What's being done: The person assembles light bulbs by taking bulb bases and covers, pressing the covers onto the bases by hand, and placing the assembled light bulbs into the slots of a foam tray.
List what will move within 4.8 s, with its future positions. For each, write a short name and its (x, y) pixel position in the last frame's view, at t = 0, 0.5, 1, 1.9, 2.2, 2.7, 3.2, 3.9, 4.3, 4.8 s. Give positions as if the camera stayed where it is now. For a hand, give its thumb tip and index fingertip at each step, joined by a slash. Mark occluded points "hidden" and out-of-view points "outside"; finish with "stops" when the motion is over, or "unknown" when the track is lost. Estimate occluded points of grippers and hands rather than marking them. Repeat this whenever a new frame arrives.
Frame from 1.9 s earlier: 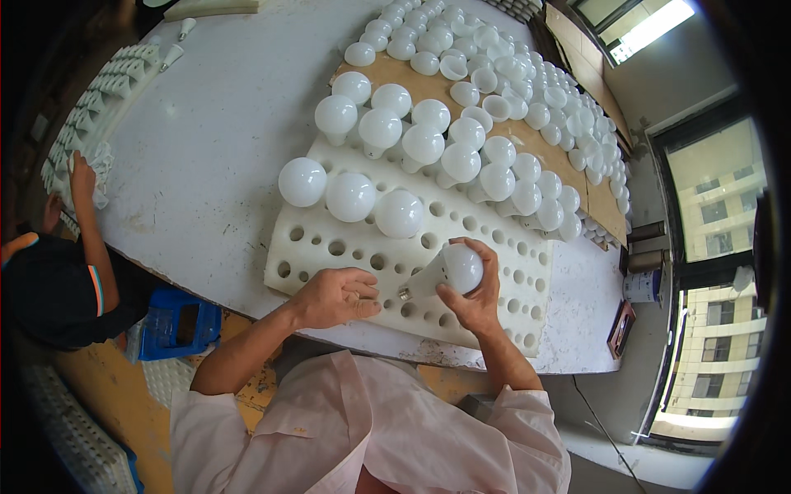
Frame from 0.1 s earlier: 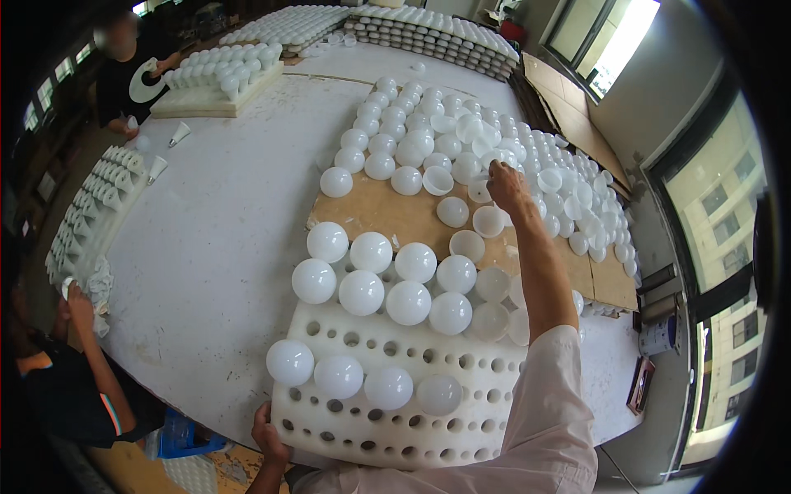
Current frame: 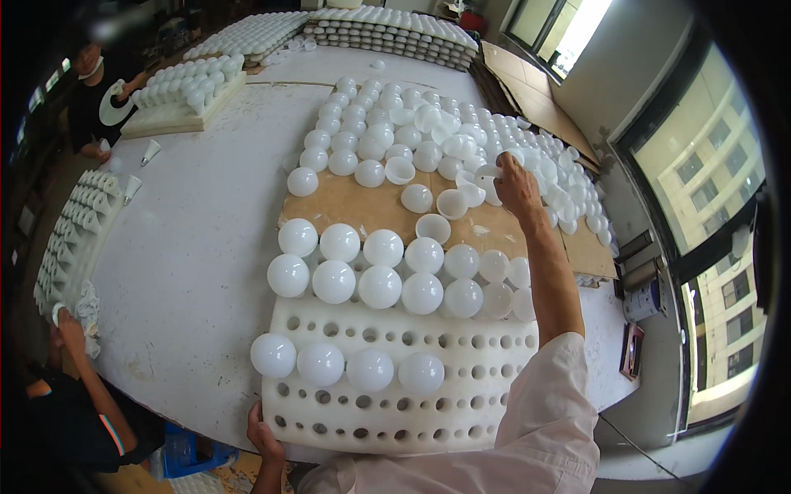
white dome bulb cover: (491, 180) (560, 354) (580, 354) (486, 378) (537, 298) (512, 321) stops
left hand: (261, 421)/(264, 401) (248, 407)/(249, 387) (261, 405)/(261, 386) (267, 419)/(269, 397) (278, 404)/(281, 387) stops
right hand: (504, 181)/(504, 168) (562, 365)/(567, 341) (564, 360)/(581, 346) (485, 422)/(505, 329) (517, 298)/(537, 266) (490, 321)/(530, 301) (495, 320)/(535, 303) (485, 327)/(526, 305) stops

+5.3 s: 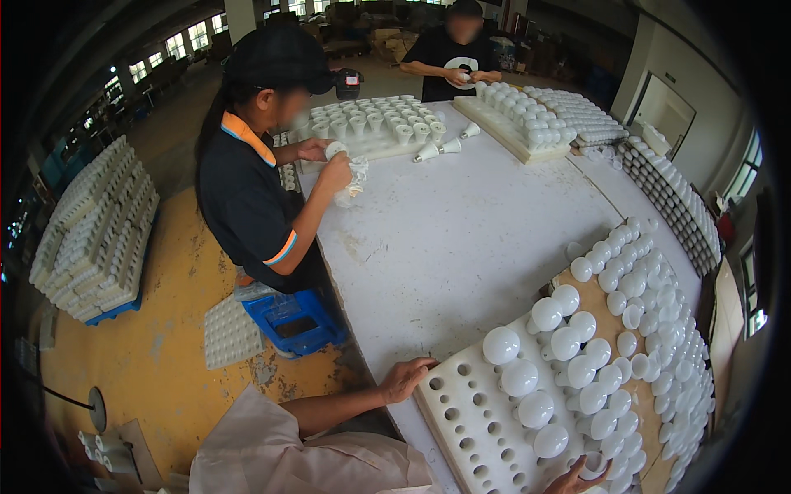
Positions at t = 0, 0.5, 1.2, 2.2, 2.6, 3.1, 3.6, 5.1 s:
white dome bulb cover: (592, 466) (593, 461) (593, 465) (589, 482) (499, 480) (487, 478) (474, 475) (479, 484)
white LED bulb base: hidden hidden (416, 231) (421, 333) (467, 458) (469, 460) (461, 461) (474, 473)
left hand: (425, 370)/(434, 361) (426, 370)/(434, 362) (387, 286)/(394, 264) (410, 349)/(423, 338) (444, 474)/(468, 458) (449, 475)/(461, 461) (445, 474)/(449, 459) (453, 493)/(460, 473)
right hand: (582, 455)/(610, 463) (582, 449)/(609, 457) (580, 457)/(608, 465) (567, 485)/(608, 474) (466, 491)/(515, 463) (452, 487)/(496, 459) (439, 483)/(480, 450) (451, 487)/(488, 472)

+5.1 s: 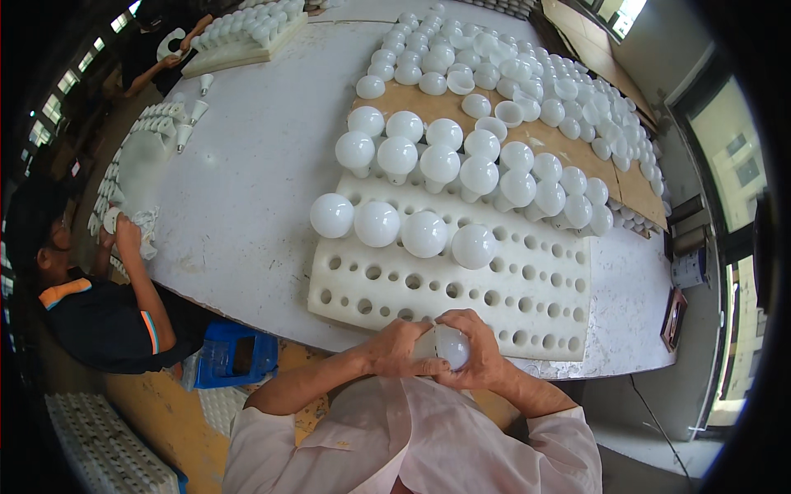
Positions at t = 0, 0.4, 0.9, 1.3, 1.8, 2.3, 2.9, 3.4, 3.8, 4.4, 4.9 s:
white dome bulb cover: (451, 347) (528, 263) (512, 256) stops
white LED bulb base: (426, 347) (506, 265) hidden hidden hidden hidden hidden hidden hidden hidden hidden
white dome bulb cover: hidden hidden hidden hidden (532, 119) (554, 125) (618, 165) (499, 303) (432, 327) (415, 339) (413, 352)
white LED bulb base: hidden (232, 194) (232, 194) (232, 194) (236, 175) (259, 225) (246, 286) (356, 334) (378, 333) (383, 341) (382, 352)
left hand: (440, 373)/(434, 345) (414, 338)/(416, 321) (280, 294)/(282, 280) (237, 220)/(217, 198) (248, 187)/(228, 176) (274, 231)/(268, 225) (258, 292)/(258, 274) (367, 369)/(369, 323) (389, 368)/(391, 326) (395, 372)/(387, 338) (403, 373)/(391, 341)
right hand: (434, 368)/(444, 331) (510, 283)/(531, 241) (612, 268)/(624, 256) (565, 139)/(559, 110) (533, 122)/(526, 98) (550, 134)/(554, 107) (608, 167)/(619, 147) (469, 345)/(481, 277) (416, 360)/(411, 302) (402, 368)/(392, 312) (397, 363)/(384, 341)

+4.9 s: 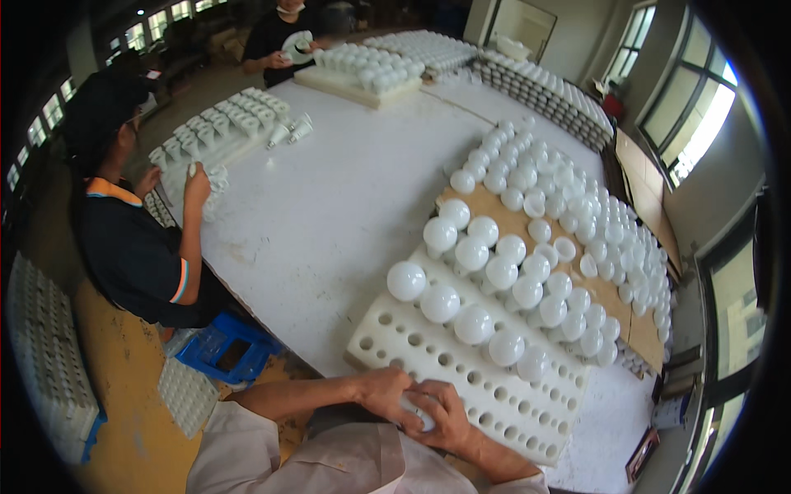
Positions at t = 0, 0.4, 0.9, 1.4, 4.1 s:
white dome bulb cover: (423, 416) (442, 428) (475, 425) (557, 379) (557, 379)
white LED bulb base: (407, 405) (424, 410) (446, 415) hidden hidden
left hand: (416, 428)/(409, 401) (432, 443)/(423, 415) (433, 430)/(430, 407) (351, 338)/(355, 333) (305, 258)/(295, 229)
right hand: (410, 419)/(415, 396) (415, 441)/(421, 421) (448, 437)/(490, 407) (541, 395)/(578, 362) unknown

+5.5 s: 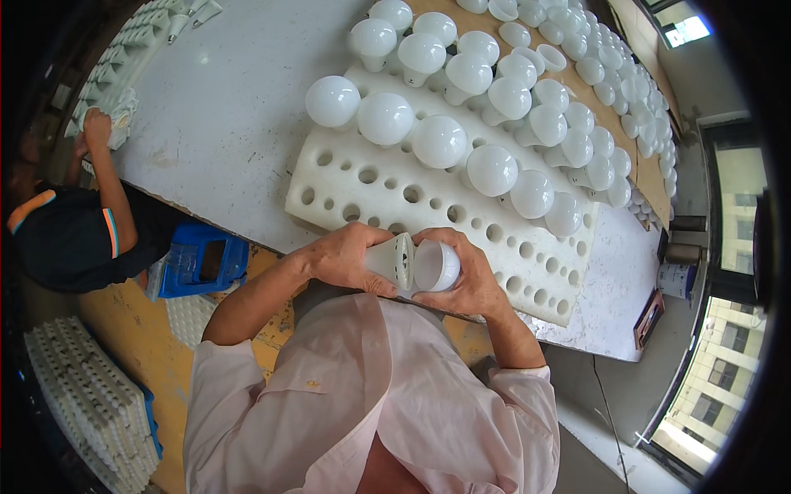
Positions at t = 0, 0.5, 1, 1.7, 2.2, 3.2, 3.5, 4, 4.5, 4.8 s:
white dome bulb cover: (435, 267) (419, 261) (414, 316) (514, 278) (589, 226) hidden hidden hidden hidden hidden
white LED bulb base: (392, 261) (388, 257) (387, 302) (465, 265) hidden hidden hidden hidden hidden hidden
left hand: (393, 300)/(397, 261) (391, 294)/(391, 259) (403, 331)/(404, 289) (379, 268)/(385, 242) (266, 185)/(270, 175) (288, 184)/(307, 181) (288, 190)/(306, 185) stops
right hand: (415, 302)/(424, 238) (400, 294)/(405, 228) (389, 339)/(387, 311) (473, 287)/(536, 260) (566, 245)/(604, 216) (618, 124)/(622, 109) (581, 96)/(583, 79) (570, 94)/(577, 65) (544, 84)/(548, 54) (570, 84)/(578, 67)

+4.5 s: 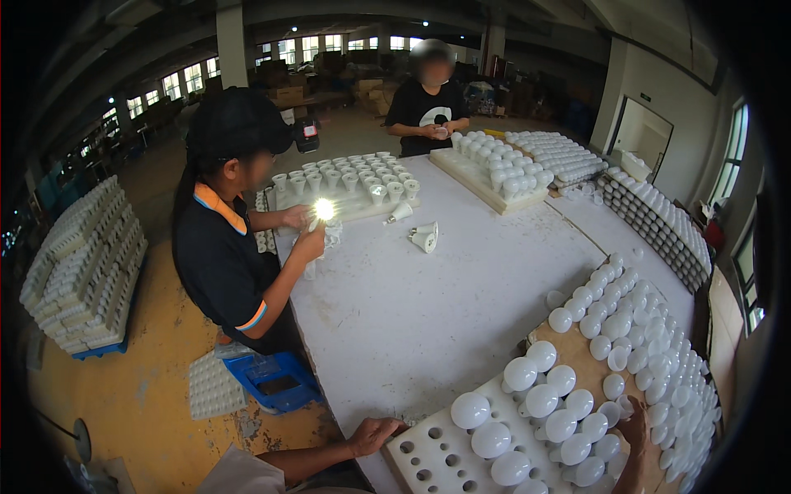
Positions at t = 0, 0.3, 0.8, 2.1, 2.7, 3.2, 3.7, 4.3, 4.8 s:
white dome bulb cover: hidden (647, 412) hidden hidden hidden hidden hidden hidden outside
white LED bulb base: hidden hidden hidden hidden (381, 311) (381, 311) (381, 311) (403, 305) (373, 442)
left hand: (393, 422)/(406, 426) (395, 425)/(406, 428) (406, 418)/(414, 422) (396, 415)/(400, 417) (307, 449)/(310, 441) (306, 453)/(307, 450) (294, 474)/(294, 473) (395, 320)/(406, 289) (362, 459)/(386, 443)
right hand: (615, 425)/(632, 398) (636, 425)/(651, 409) outside outside outside unknown

